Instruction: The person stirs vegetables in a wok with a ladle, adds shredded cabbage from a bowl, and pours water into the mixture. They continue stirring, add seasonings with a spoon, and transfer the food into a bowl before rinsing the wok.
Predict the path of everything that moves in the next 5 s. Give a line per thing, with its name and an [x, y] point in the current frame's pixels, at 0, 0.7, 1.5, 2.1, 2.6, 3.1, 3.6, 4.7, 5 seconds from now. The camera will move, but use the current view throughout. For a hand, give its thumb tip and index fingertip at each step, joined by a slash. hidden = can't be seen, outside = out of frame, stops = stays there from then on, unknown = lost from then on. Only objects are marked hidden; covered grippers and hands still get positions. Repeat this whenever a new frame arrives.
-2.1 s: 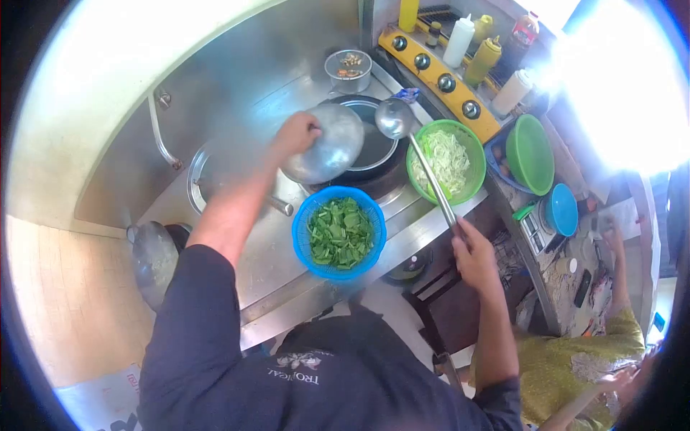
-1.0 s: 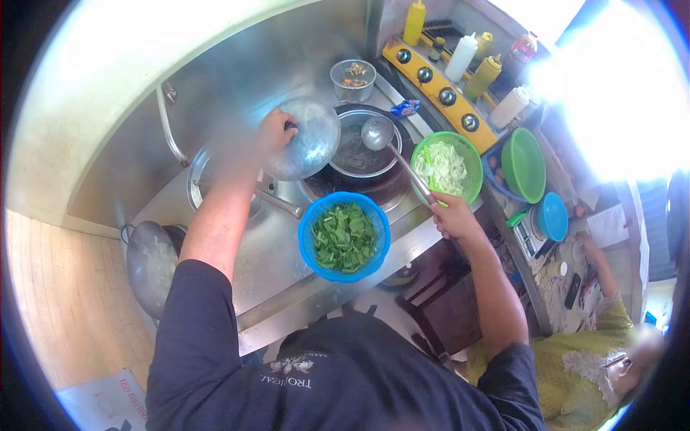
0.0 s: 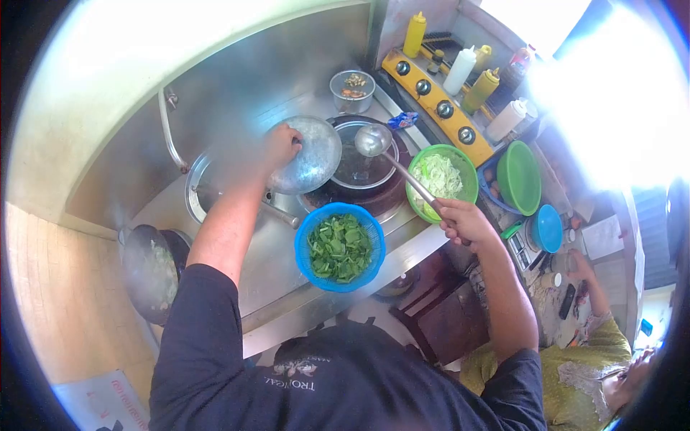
metal pot lid: [303, 155] [366, 158] [350, 171] stops
long steel ladle: [404, 172] [440, 175] [156, 294] [152, 307] [148, 293] [144, 301] [150, 305] [154, 330] [148, 305]
black wok with wooden handle: [152, 273] [152, 273] [142, 294] stops
stir-fried mixed vegetables: [162, 275] [162, 275] [162, 275] [158, 281] [160, 278] [163, 276] [156, 288] [156, 292] [161, 280]
left hand: [299, 143]/[299, 137] [364, 146]/[364, 144] [191, 351]/[197, 346] stops
right hand: [444, 208]/[435, 199] [521, 242]/[514, 219] [191, 308]/[175, 295] [179, 322]/[168, 310] [181, 321]/[172, 302] [165, 309]/[157, 297] [178, 328]/[169, 309] [183, 350]/[172, 334] [171, 316]/[163, 305]

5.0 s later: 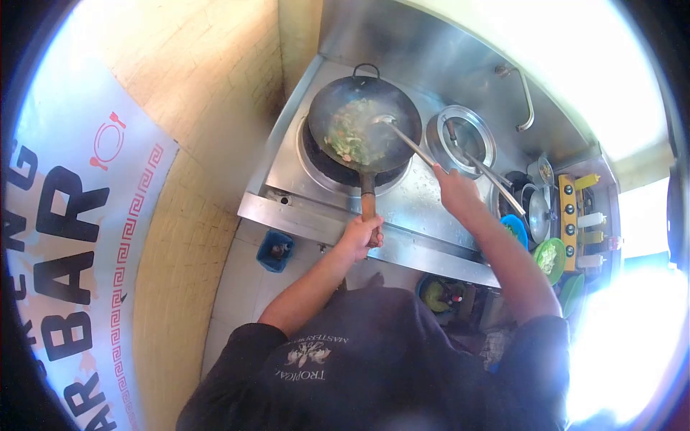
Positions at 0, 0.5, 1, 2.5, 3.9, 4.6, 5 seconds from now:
left hand: [382, 217]/[379, 218] [379, 214]/[376, 218] [344, 256]/[353, 264] [346, 257]/[344, 260] [381, 217]/[378, 219] stops
right hand: [446, 180]/[441, 165] [446, 181]/[440, 171] [437, 179]/[434, 166] [473, 198]/[458, 177] [458, 186]/[447, 168] [465, 185]/[454, 162] [443, 196]/[433, 176]

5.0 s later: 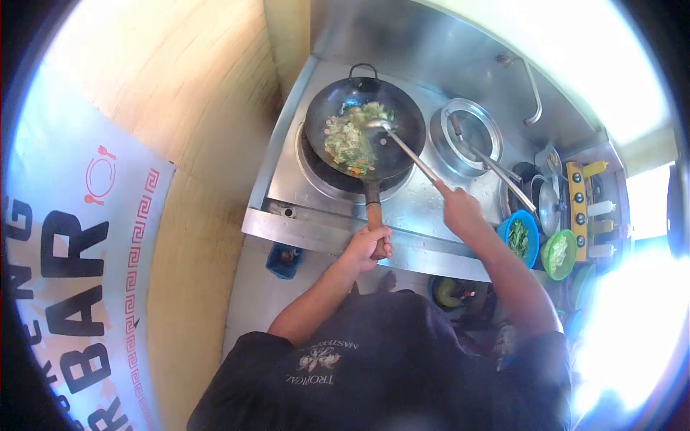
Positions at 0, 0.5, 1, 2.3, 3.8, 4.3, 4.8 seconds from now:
long steel ladle: [411, 154] [411, 192] [395, 146] [412, 155] [388, 163] stops
green plastic bowl: [582, 284] hidden hidden hidden [588, 289] [500, 242] [443, 212]
stir-fried mixed vegetables: [355, 138] [363, 129] [364, 131] [367, 130] [390, 131] [390, 131] [366, 131]
left hand: [389, 227]/[387, 229] [387, 225]/[384, 229] [387, 223]/[384, 228] [385, 225]/[383, 228] [378, 220]/[360, 200] [371, 211]/[356, 193] [382, 221]/[385, 225]
right hand: [452, 202]/[441, 182] [461, 245]/[454, 219] [434, 188]/[424, 168] [453, 210]/[447, 188] [577, 300]/[577, 300] [520, 269]/[521, 262] [466, 228]/[480, 223]

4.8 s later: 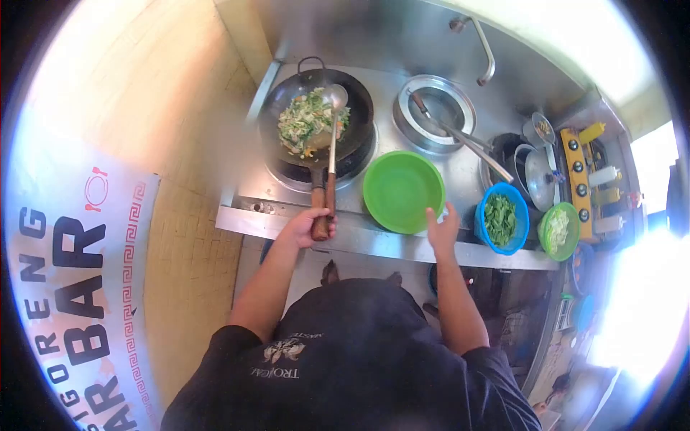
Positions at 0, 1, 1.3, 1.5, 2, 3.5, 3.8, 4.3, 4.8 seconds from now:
long steel ladle: [333, 149] [379, 118] [404, 117] [407, 118] [426, 150] [449, 221] [461, 198] [457, 231] [455, 221]
black wok with wooden handle: [317, 120] [326, 123] [332, 120] [334, 121] [355, 134] [367, 142] [371, 139] [377, 135] [376, 134]
stir-fried mixed vegetables: [310, 122] [318, 127] [325, 121] [327, 121] [346, 136] [401, 180] [411, 204] stops
left hand: [327, 205]/[333, 209] [322, 233]/[320, 233] [328, 238]/[326, 236] [329, 242]/[327, 239] [351, 264]/[346, 258] [365, 275]/[358, 267] [363, 275]/[357, 266] [357, 270]/[348, 262] [354, 269]/[346, 260]
right hand: [427, 206]/[446, 200] [424, 166]/[418, 143] [455, 182]/[450, 156] [460, 180]/[454, 155] [475, 207]/[469, 186] [494, 272]/[486, 257] [495, 258]/[494, 241] [494, 283]/[490, 269] [488, 280]/[485, 266]

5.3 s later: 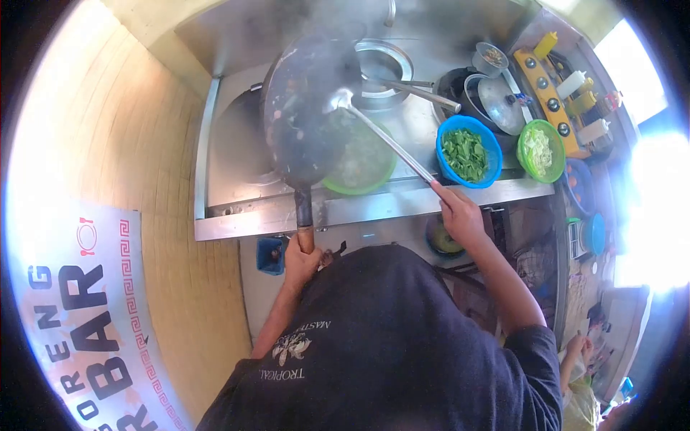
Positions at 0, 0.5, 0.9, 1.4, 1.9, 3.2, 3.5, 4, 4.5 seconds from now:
long steel ladle: [387, 139] [396, 174] [380, 170] [369, 162] [380, 170] [354, 141] [369, 143] [359, 118] [372, 160]
left hand: [317, 246]/[308, 237] [309, 239]/[301, 235] [312, 242]/[304, 236] [312, 243]/[304, 234] [311, 242]/[303, 236] [306, 244]/[299, 237] [304, 244]/[297, 236] [301, 244]/[294, 234] [288, 243]/[282, 233]
right hand: [448, 203]/[441, 186] [456, 220]/[447, 206] [441, 219]/[430, 204] [442, 226]/[430, 209] [447, 223]/[435, 207] [422, 216]/[414, 196] [437, 210]/[427, 193] [409, 188]/[403, 167] [427, 225]/[421, 204]

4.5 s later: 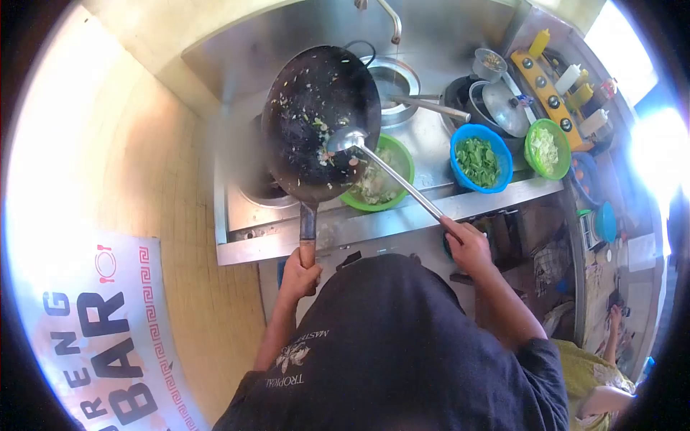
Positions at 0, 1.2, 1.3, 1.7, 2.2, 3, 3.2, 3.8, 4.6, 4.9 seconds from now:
long steel ladle: [395, 176] [405, 188] [398, 192] [424, 205] [398, 203] [400, 169] [381, 144] [414, 206] [377, 157] [399, 195]
black wok with wooden handle: [321, 124] [341, 124] [344, 124] [343, 124] [338, 120] [319, 116] [318, 119] [322, 121] [314, 122] [306, 121]
left hand: [319, 262]/[311, 252] [317, 261]/[308, 251] [318, 260]/[308, 251] [317, 257]/[307, 249] [311, 256]/[304, 248] [306, 255]/[301, 247] [301, 258]/[295, 250] [297, 256]/[291, 248] [295, 257]/[291, 247] [289, 256]/[284, 246]
right hand: [451, 233]/[444, 213] [462, 253]/[452, 234] [457, 250]/[445, 232] [477, 259]/[466, 242] [465, 263]/[454, 242] [454, 233]/[445, 216] [434, 219]/[428, 197] [464, 271]/[458, 254] [428, 235]/[424, 212] [449, 251]/[438, 231]

